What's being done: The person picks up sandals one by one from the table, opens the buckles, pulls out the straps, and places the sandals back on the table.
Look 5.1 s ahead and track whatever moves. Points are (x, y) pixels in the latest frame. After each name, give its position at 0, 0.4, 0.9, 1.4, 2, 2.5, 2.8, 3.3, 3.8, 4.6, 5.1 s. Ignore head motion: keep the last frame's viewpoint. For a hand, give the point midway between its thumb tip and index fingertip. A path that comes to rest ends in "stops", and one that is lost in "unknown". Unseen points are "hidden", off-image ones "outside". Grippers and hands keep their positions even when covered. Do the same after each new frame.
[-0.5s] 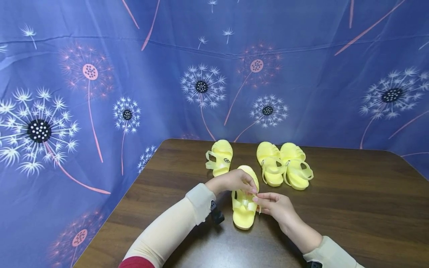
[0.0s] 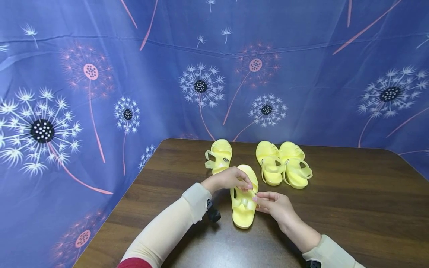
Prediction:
left hand: (256, 190) (258, 193) (258, 195) (254, 193) (250, 192) (254, 195) (258, 198) (257, 197) (256, 196) (249, 184) (237, 183)

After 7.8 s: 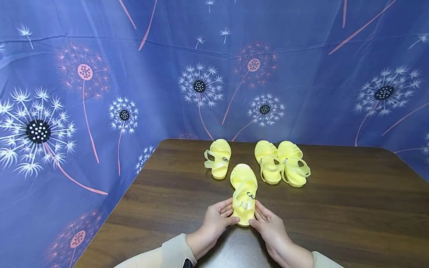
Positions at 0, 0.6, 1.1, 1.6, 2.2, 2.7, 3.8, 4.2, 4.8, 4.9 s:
yellow sandal: (244, 194) (243, 190) (243, 184) (243, 180) (243, 176) (244, 174) (244, 167) (244, 165) stops
left hand: (242, 212) (242, 206) (241, 199) (242, 194) (242, 189) (242, 185) (242, 178) (242, 175) (243, 172) (242, 172)
right hand: (257, 212) (257, 207) (256, 199) (257, 194) (257, 190) (258, 187) (259, 178) (259, 177) (260, 173) (260, 173)

